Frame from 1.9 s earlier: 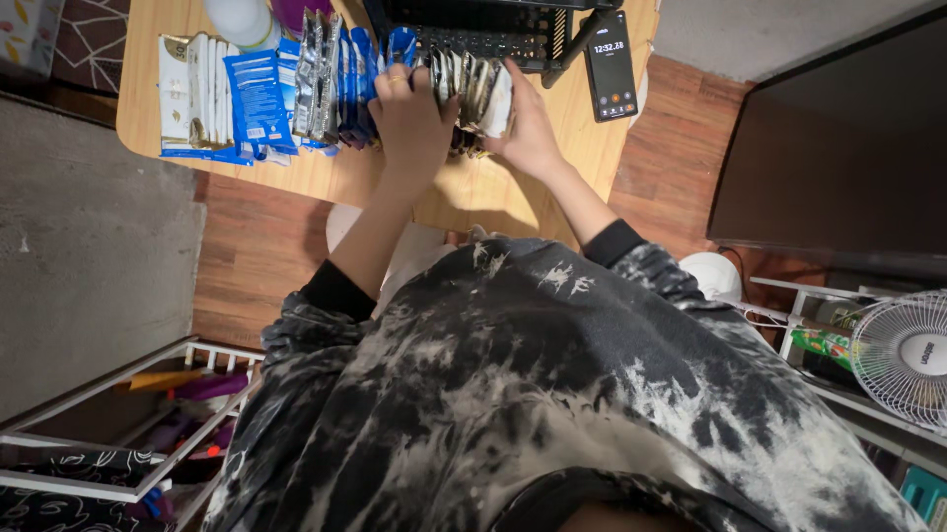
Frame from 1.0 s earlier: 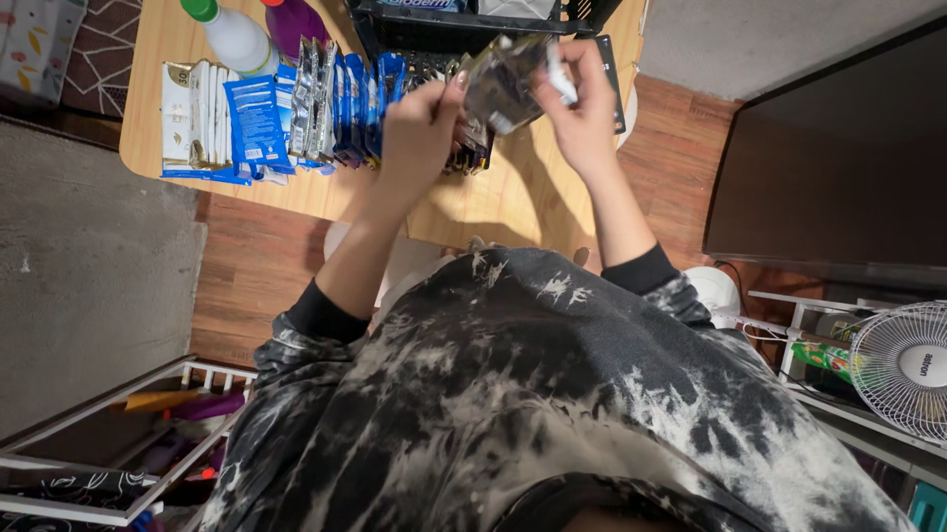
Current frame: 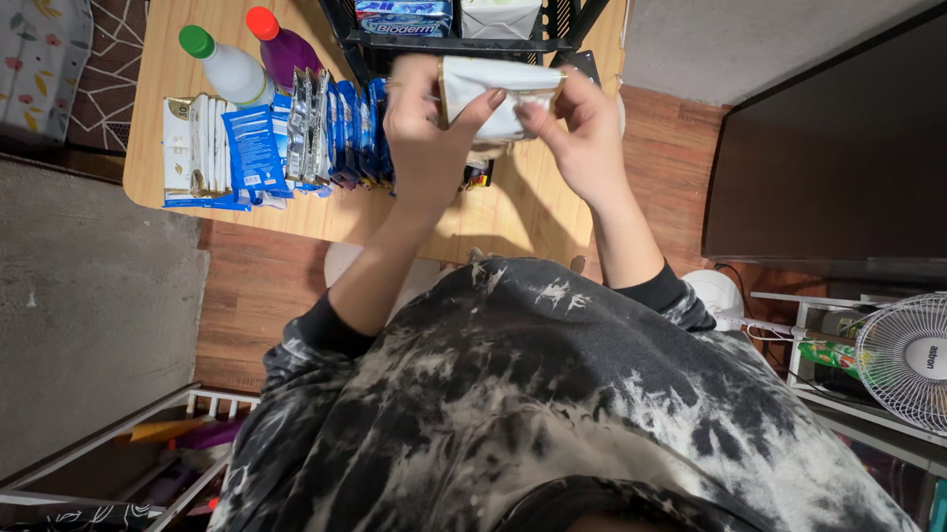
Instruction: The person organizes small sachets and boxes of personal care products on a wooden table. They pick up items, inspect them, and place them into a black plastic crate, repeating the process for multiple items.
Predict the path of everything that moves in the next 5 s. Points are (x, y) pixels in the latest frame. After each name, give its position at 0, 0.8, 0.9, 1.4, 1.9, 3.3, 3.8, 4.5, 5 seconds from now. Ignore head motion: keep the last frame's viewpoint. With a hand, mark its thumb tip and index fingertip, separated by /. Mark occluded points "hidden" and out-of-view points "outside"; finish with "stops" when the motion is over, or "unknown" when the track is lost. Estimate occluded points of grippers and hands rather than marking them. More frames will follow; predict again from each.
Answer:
white and gold Dove sachet strip: (497, 100) (479, 137) (472, 137) (444, 81) (491, 132) outside outside hidden hidden
white and gold Dove sachet strip: hidden hidden hidden hidden hidden (453, 118) (453, 118) (453, 118) (435, 124)
left hand: (493, 96)/(456, 70) (455, 99)/(458, 69) (458, 97)/(463, 67) (406, 55)/(418, 41) (466, 106)/(474, 94) outside outside (415, 112)/(408, 98) (417, 147)/(407, 143)
right hand: (522, 110)/(523, 84) (529, 109)/(522, 95) (523, 111)/(516, 95) (517, 139)/(507, 123) (519, 113)/(513, 89) outside outside (477, 105)/(460, 73) (463, 147)/(452, 106)

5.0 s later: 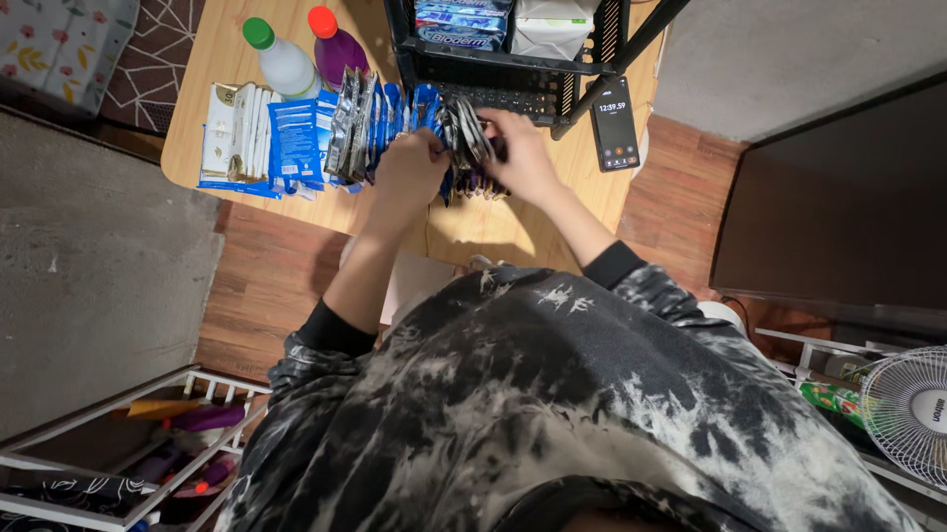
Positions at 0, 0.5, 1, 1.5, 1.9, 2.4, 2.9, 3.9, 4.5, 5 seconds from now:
white and gold Dove sachet strip: (469, 133) (532, 105) (570, 88) (537, 86) (506, 72) (529, 104) (540, 99) (587, 105) (577, 135) (586, 137)
white and gold Dove sachet strip: (470, 132) (470, 132) (470, 132) (470, 132) (470, 132) hidden hidden (507, 122) (543, 75) (534, 90)
left hand: (447, 153)/(437, 148) (521, 137)/(492, 77) (507, 64)/(533, 59) (496, 43)/(505, 51) (459, 13)/(466, 24) (493, 53)/(497, 63) (499, 66)/(470, 71) (503, 109)/(503, 101) (526, 109)/(513, 71) (513, 98)/(542, 45)
right hand: (492, 157)/(485, 115) (579, 82)/(580, 72) (522, 154)/(525, 134) (535, 150)/(564, 101) (540, 131)/(539, 113) (573, 96)/(572, 82) (549, 122)/(552, 101) (626, 110)/(609, 101) (595, 140)/(585, 108) (603, 124)/(594, 96)

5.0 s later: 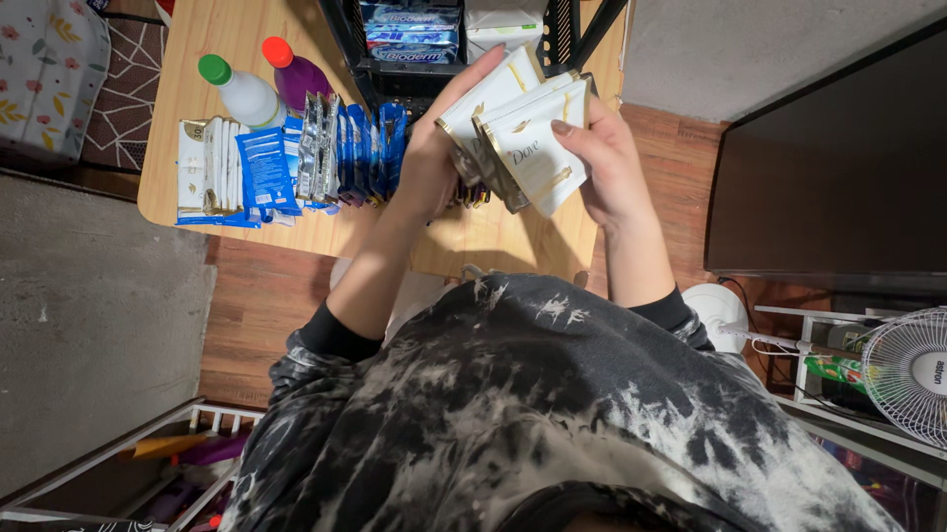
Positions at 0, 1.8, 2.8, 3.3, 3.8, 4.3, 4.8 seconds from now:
left hand: (466, 110)/(490, 54) (411, 45)/(401, 22) (379, 74)/(372, 56) (396, 178)/(394, 171) (410, 187)/(411, 180) (309, 190)/(291, 164) (301, 166)/(283, 153)

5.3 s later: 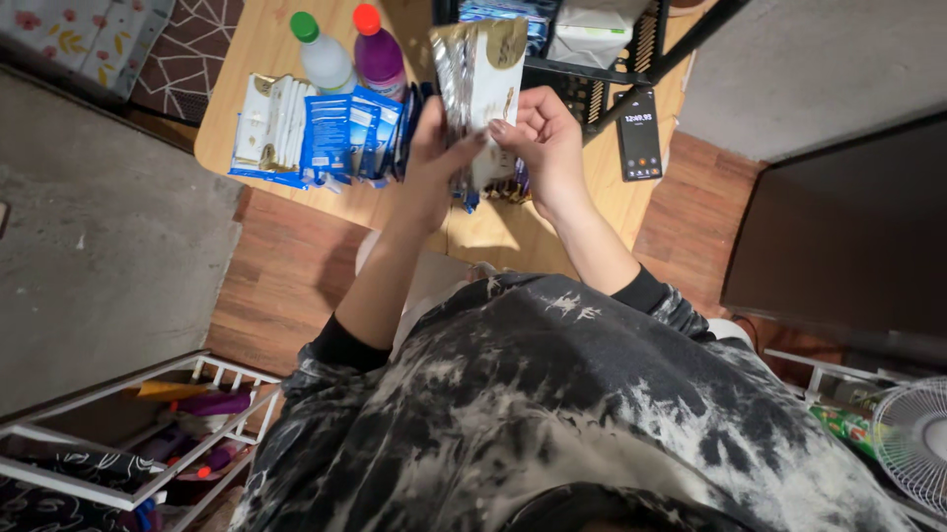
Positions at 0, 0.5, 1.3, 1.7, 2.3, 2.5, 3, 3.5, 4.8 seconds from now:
long silver-backed Dove sachet strip: (481, 96) (555, 113) (558, 120) (609, 188) (611, 188) (618, 148) (580, 151) (559, 133) (547, 124)
left hand: (478, 138)/(469, 103) (486, 124)/(490, 101) (565, 91)/(583, 58) (558, 140)/(568, 97) (623, 144)/(629, 122) (616, 100)/(600, 102) (599, 113)/(585, 106) (558, 103)/(573, 100) (529, 90)/(547, 73)
right hand: (496, 124)/(507, 107) (652, 108)/(661, 97) (645, 130)/(634, 113) (660, 130)/(636, 113) (673, 116)/(630, 78) (706, 204)/(671, 103) (637, 165)/(635, 128) (609, 140)/(617, 95) (635, 133)/(573, 117)

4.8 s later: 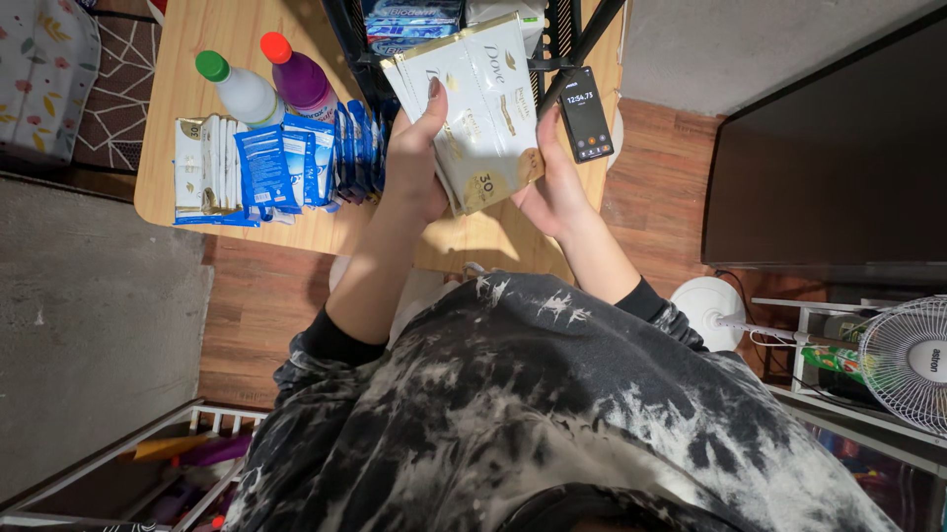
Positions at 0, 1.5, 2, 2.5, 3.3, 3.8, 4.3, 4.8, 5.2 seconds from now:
long silver-backed Dove sachet strip: (473, 118) outside hidden hidden outside outside outside hidden hidden
long white Dove sachet strip: (222, 164) (222, 164) (222, 164) (222, 164) (207, 162) (223, 150) (198, 130) (369, 96) (466, 134)
left hand: (435, 88)/(455, 68) outside (466, 31)/outside (438, 96)/(429, 52) (239, 203)/(214, 179) (243, 192)/(229, 171) (260, 204)/(234, 174) (414, 178)/(410, 149) (484, 184)/(408, 101)
right hand: (553, 114)/(494, 108) outside unknown

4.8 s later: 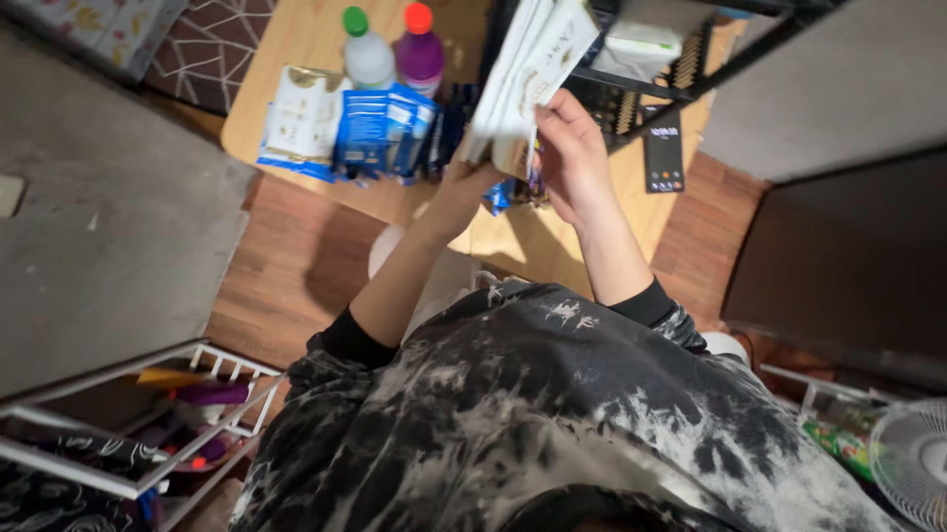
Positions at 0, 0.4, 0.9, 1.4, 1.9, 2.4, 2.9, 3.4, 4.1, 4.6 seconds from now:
long white Dove sachet strip: (530, 77) (632, 131) (702, 133) (682, 199) (657, 144) (722, 128) (649, 123) (609, 128) (604, 150) (596, 160)
left hand: (506, 168)/(506, 139) (590, 186)/(533, 91) (628, 158)/(631, 101) (627, 135)/(635, 133) (537, 81)/(562, 66) (570, 181)/(578, 139) (582, 117)/(595, 105) (557, 132)/(558, 104) (552, 144)/(552, 119) (582, 152)/(567, 113)
right hand: (537, 113)/(533, 114) (647, 121)/(642, 120) (691, 106)/(692, 105) (695, 104)/(677, 88) (643, 203)/(637, 160) (710, 117)/(698, 91) (632, 157)/(636, 125) (654, 149)/(630, 132) (658, 145)/(624, 130) (566, 203)/(595, 162)

